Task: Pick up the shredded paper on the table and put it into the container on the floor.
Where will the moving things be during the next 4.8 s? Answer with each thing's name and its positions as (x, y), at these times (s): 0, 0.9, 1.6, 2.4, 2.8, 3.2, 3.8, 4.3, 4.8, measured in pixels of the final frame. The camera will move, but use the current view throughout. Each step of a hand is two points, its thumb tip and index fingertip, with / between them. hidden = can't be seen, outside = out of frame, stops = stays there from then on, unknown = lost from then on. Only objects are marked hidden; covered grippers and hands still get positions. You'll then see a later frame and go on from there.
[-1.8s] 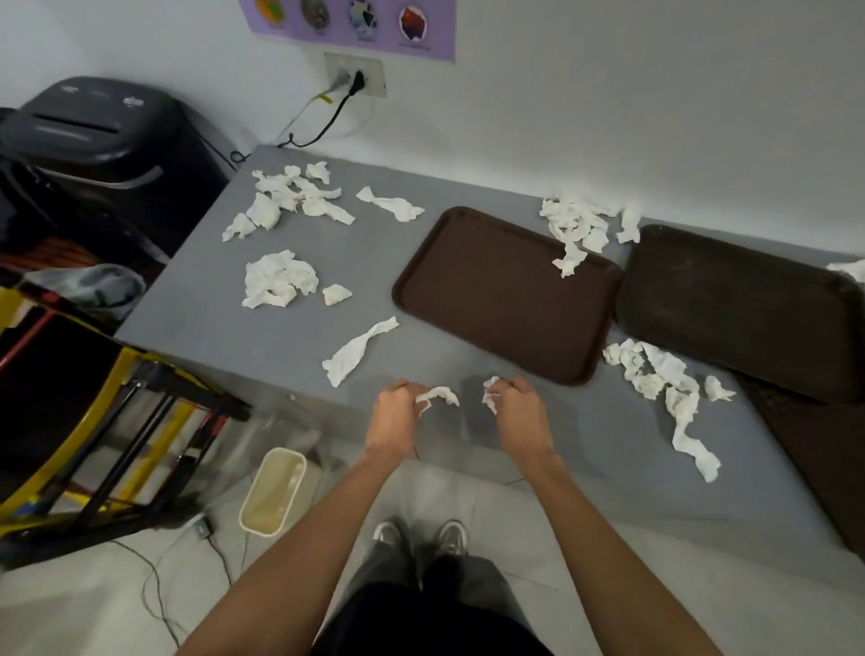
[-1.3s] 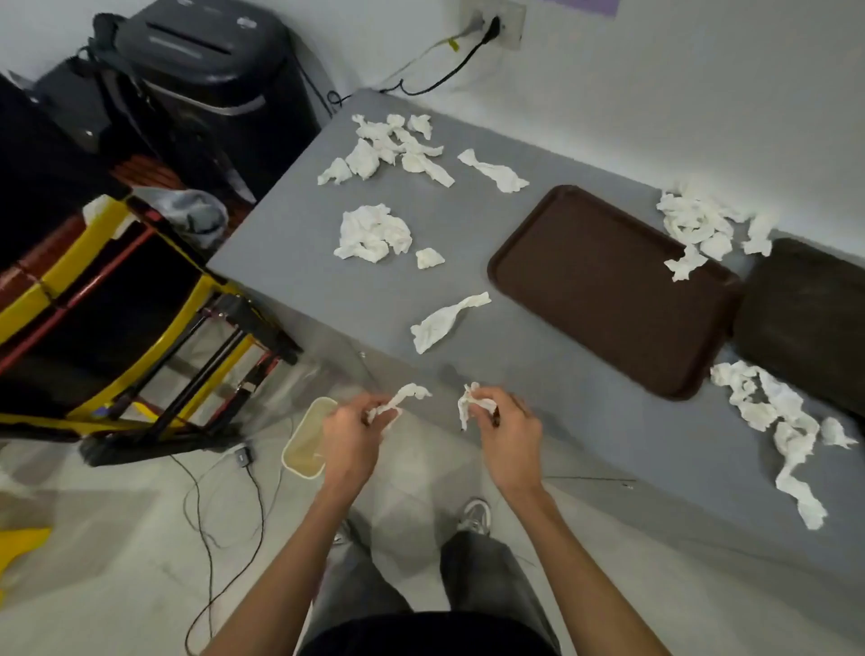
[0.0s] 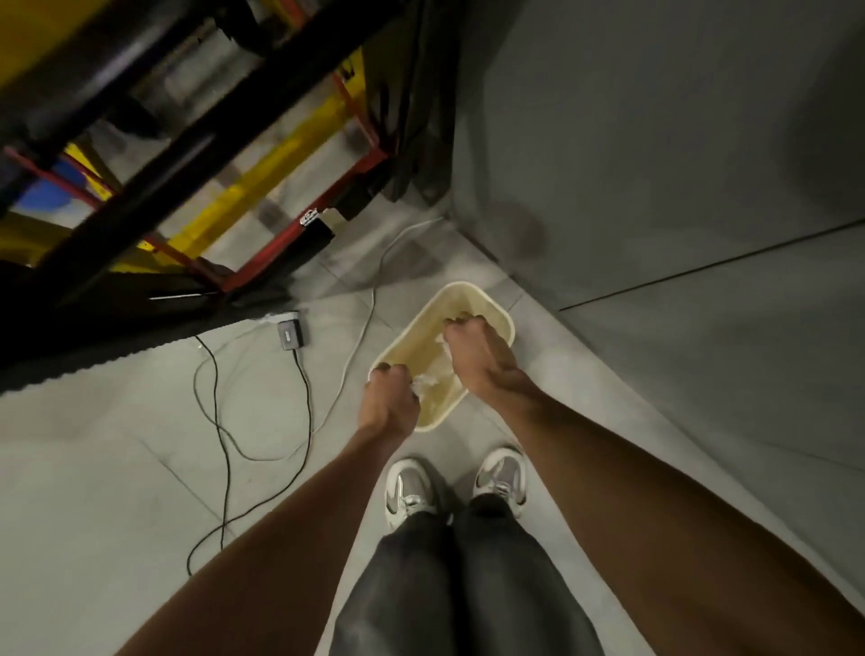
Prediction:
twisted white paper strip: hidden hidden hidden hidden hidden hidden outside (493, 373) hidden
small white paper scrap: hidden hidden hidden hidden hidden hidden outside (418, 407) hidden
left hand: (401, 395)/(409, 386) (252, 479)/(256, 313) unknown
right hand: (457, 342)/(449, 330) (799, 564)/(737, 378) unknown

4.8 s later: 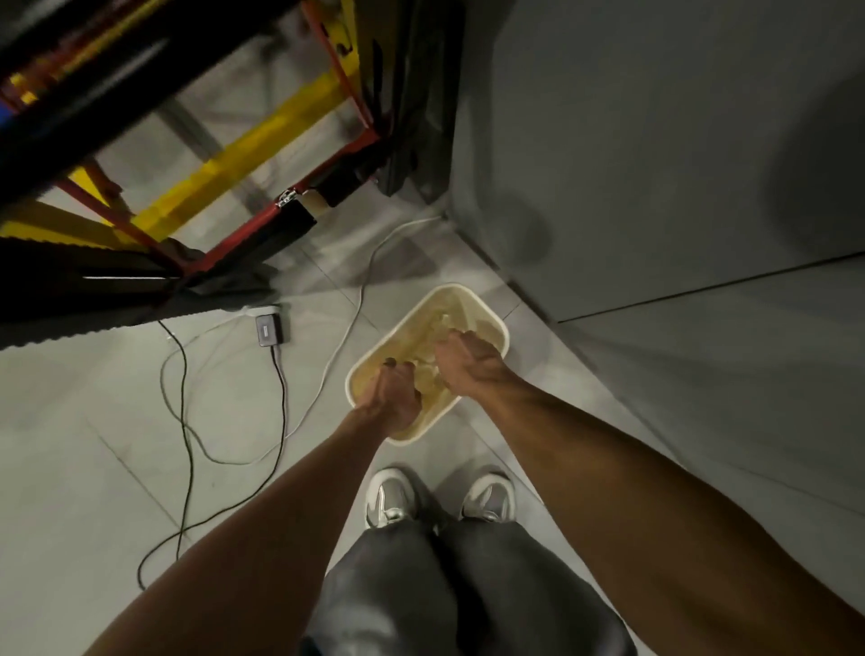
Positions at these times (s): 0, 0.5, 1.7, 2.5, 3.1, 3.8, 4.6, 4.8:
left hand: (414, 391)/(409, 372) (372, 415)/(375, 360) unknown
right hand: (447, 357)/(444, 346) (471, 380)/(458, 350) unknown

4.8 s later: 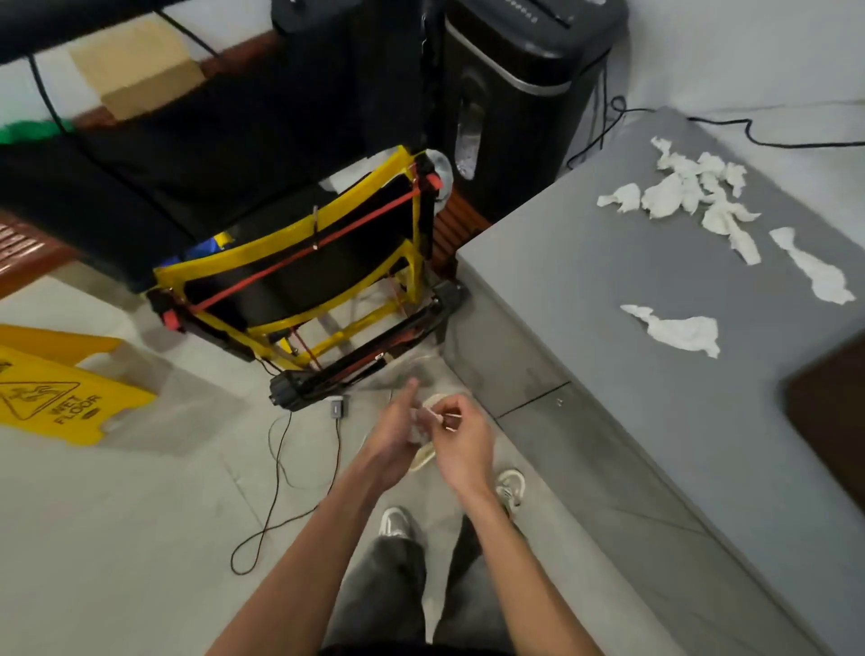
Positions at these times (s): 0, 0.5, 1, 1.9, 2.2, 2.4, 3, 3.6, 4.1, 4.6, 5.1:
large crumpled white paper piece: (427, 419) (417, 445) (415, 439) hidden hidden hidden hidden hidden hidden hidden hidden
wide white paper strip: (679, 331) (679, 331) (679, 331) (679, 331) (679, 331) (679, 331) (679, 331) (690, 329) (733, 318) (747, 272) (689, 275)
long twisted white paper strip: (815, 268) (815, 268) (815, 268) (815, 268) (815, 268) (815, 268) (815, 268) (815, 268) (815, 268) (796, 236) (773, 296)
left hand: (420, 384)/(437, 409) (415, 433)/(433, 441) (393, 446)/(383, 428) (396, 430)/(392, 407) (402, 417)/(403, 393) (440, 404)/(442, 382) (645, 336)/(646, 317) (670, 329)/(673, 325) (724, 318)/(737, 315) (731, 279)/(745, 269) (692, 279)/(692, 271)
right hand: (421, 412)/(430, 414) (410, 452)/(407, 434) (418, 436)/(414, 431) (429, 425)/(431, 410) (469, 422)/(468, 399) (533, 417)/(536, 393) (722, 370)/(730, 352) (703, 344)/(699, 334) (729, 329)/(728, 319) (842, 271)/(814, 237) (810, 295)/(801, 294)

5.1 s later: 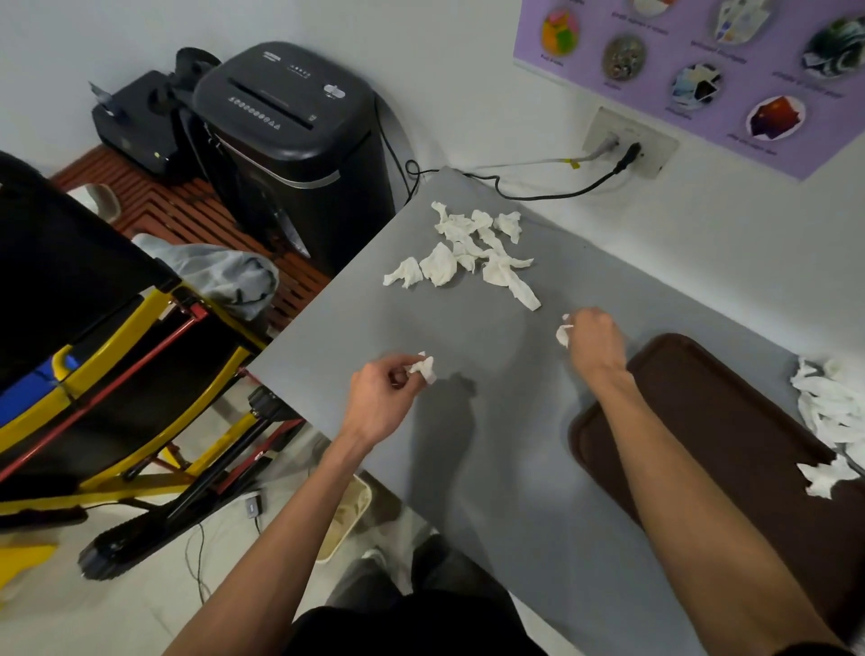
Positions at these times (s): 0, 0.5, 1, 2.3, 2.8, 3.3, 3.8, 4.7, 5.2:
wide white paper strip: (422, 368) (303, 470) (211, 594) hidden hidden hidden hidden hidden hidden
long twisted white paper strip: (565, 331) (377, 476) (293, 580) hidden hidden hidden hidden hidden hidden
small crumpled white paper scrap: (404, 273) (404, 273) (404, 273) (404, 273) (404, 273) (404, 273) (404, 273) (413, 267) (392, 309)
left hand: (424, 372)/(428, 362) (286, 474)/(293, 463) (197, 598)/(205, 590) (330, 537)/(330, 517) (262, 548)/(266, 520) (155, 617)/(161, 570) (223, 505)/(231, 477) (402, 271)/(409, 256) (384, 307)/(385, 315)
right hand: (575, 336)/(571, 334) (378, 478)/(368, 477) (273, 595)/(269, 588) (343, 509)/(341, 500) (308, 530)/(313, 509) (237, 626)/(260, 577) (342, 552)/(359, 513) (452, 340)/(453, 319) (433, 271)/(435, 251)

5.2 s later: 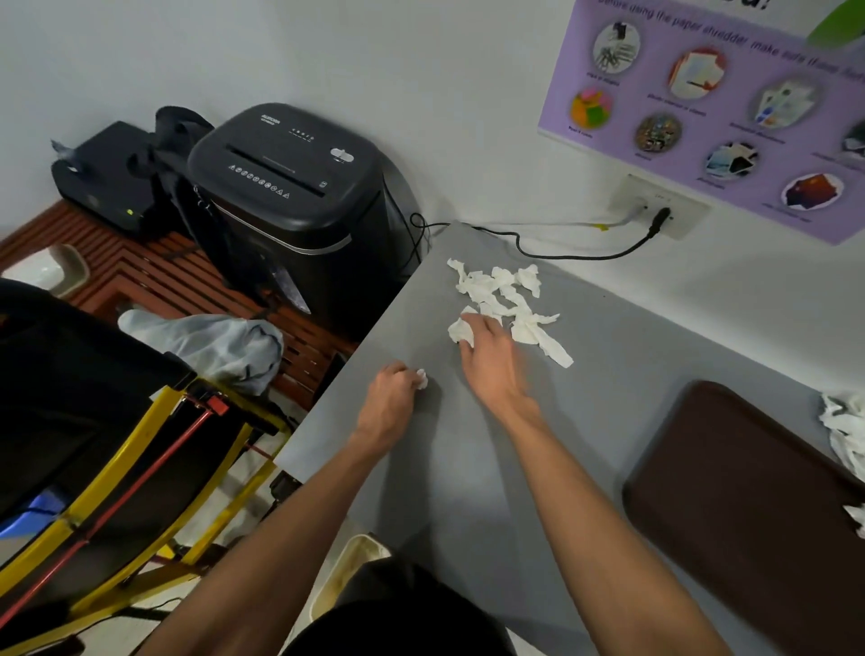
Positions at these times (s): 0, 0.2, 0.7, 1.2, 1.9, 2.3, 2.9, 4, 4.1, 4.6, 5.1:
small crumpled white paper scrap: (420, 379) (410, 391) (400, 439) (331, 624) (329, 610) hidden hidden hidden hidden hidden hidden
rounded white paper wad: (462, 329) (457, 331) (463, 447) (388, 622) (358, 593) hidden hidden hidden hidden hidden hidden
long ragged white paper strip: (541, 338) (541, 338) (541, 338) (541, 338) (541, 338) (541, 338) (541, 338) (541, 338) (541, 338) (535, 332) (514, 387)
left hand: (418, 382)/(417, 389) (404, 394)/(405, 398) (394, 448)/(399, 437) (325, 646)/(325, 635) (324, 624)/(328, 617) (350, 579)/(353, 579) (321, 621)/(325, 589) (347, 559)/(354, 531) (381, 523)/(386, 499) (445, 441)/(453, 422) (491, 425)/(504, 387)
right hand: (469, 343)/(468, 320) (460, 353)/(455, 347) (475, 465)/(458, 455) outside/(377, 644) (358, 603)/(353, 592) (362, 572)/(363, 567) (356, 608)/(354, 591) (496, 591)/(496, 563) (519, 547)/(520, 523) (549, 381)/(542, 343) (532, 438)/(516, 436)

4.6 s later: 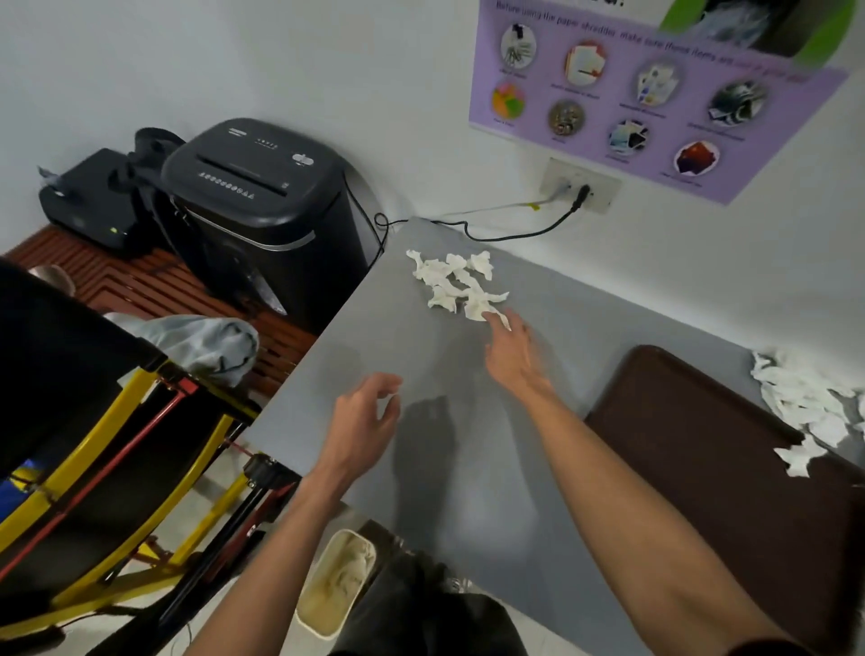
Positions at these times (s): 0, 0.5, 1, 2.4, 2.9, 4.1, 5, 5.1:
long ragged white paper strip: (485, 310) (463, 357) (493, 346) hidden hidden outside hidden hidden
ragged white paper scrap: (443, 298) (443, 298) (443, 298) (444, 339) (470, 362) (309, 621) hidden hidden
left hand: (393, 400)/(399, 383) (433, 383)/(442, 348) (465, 347)/(470, 347) (379, 347)/(377, 359) (371, 390)/(385, 388) outside (331, 598)/(326, 571) (324, 601)/(319, 572)
right hand: (496, 351)/(489, 317) (477, 399)/(463, 398) (524, 326)/(528, 313) (450, 359)/(445, 358) (484, 359)/(488, 364) (324, 616)/(322, 608) (347, 571)/(340, 551) (343, 572)/(338, 551)

